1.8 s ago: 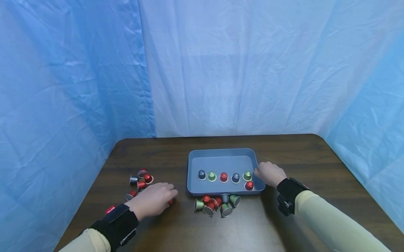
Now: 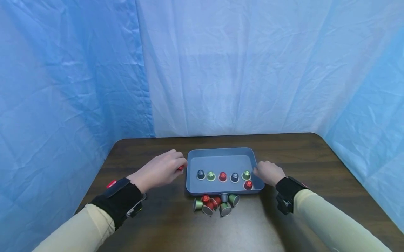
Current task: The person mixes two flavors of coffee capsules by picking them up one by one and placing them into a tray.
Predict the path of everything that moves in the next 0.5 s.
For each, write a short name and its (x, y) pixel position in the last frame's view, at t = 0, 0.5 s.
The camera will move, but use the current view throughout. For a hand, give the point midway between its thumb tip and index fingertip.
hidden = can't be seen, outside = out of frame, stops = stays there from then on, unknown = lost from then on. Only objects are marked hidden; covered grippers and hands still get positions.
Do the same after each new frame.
red coffee capsule: (181, 168) (195, 173)
left hand: (183, 172) (196, 178)

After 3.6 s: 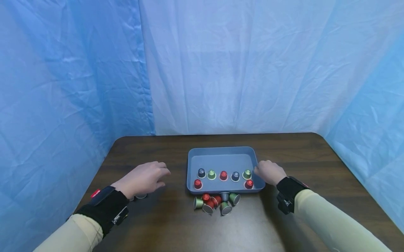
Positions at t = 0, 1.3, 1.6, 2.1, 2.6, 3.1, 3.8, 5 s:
dark blue coffee capsule: (141, 196) (141, 196) hidden hidden hidden hidden (159, 174) (198, 168)
left hand: (165, 181) (148, 188) (148, 191) (147, 196) (147, 197) (148, 194) (161, 178) (200, 172)

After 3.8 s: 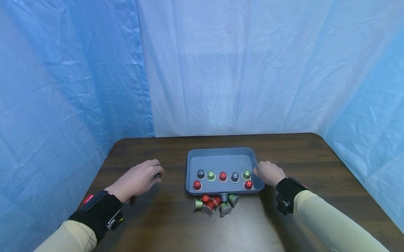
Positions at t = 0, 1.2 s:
dark blue coffee capsule: (158, 175) (197, 169)
left hand: (160, 180) (199, 173)

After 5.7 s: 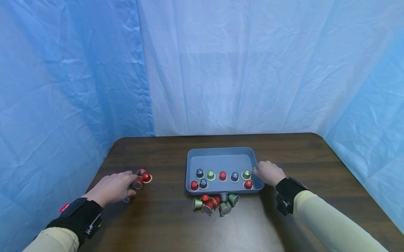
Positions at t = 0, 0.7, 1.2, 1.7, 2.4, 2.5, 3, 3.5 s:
red coffee capsule: (127, 199) (130, 196) (132, 193) (134, 187) (137, 179) (138, 175) (150, 165) hidden
left hand: (136, 190) (135, 196) (132, 198) (133, 198) (141, 184) (142, 181) (154, 170) unknown

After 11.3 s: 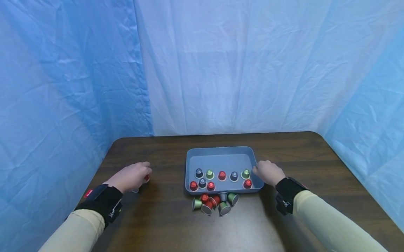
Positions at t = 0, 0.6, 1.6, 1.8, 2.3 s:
red coffee capsule: (146, 178) (153, 175) (173, 170) (179, 168) hidden
left hand: (147, 181) (153, 178) (172, 174) (178, 173) unknown

